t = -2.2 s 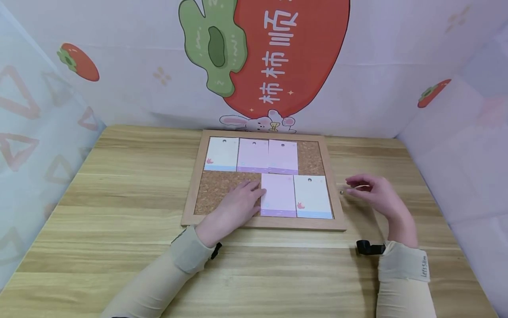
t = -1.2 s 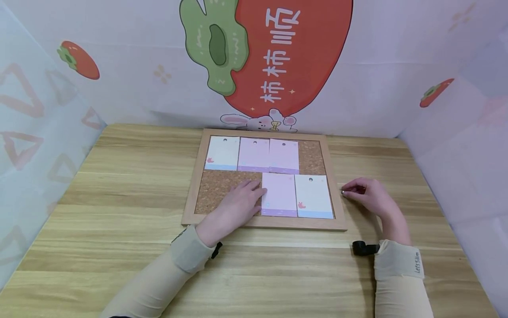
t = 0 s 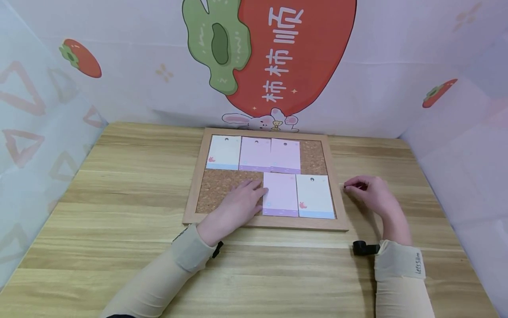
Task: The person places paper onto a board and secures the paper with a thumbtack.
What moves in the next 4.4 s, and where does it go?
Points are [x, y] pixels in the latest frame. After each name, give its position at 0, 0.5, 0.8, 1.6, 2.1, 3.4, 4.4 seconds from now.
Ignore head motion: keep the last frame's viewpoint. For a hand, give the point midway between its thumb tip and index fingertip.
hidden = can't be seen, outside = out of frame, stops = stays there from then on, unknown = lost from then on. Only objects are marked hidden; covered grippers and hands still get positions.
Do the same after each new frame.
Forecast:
small metal thumbtack: [344, 187] [344, 182] [343, 181] [334, 180] [327, 180] [306, 188] [285, 175]
right hand: [344, 187] [346, 182] [342, 181] [332, 182] [326, 181] [304, 187] [283, 176]

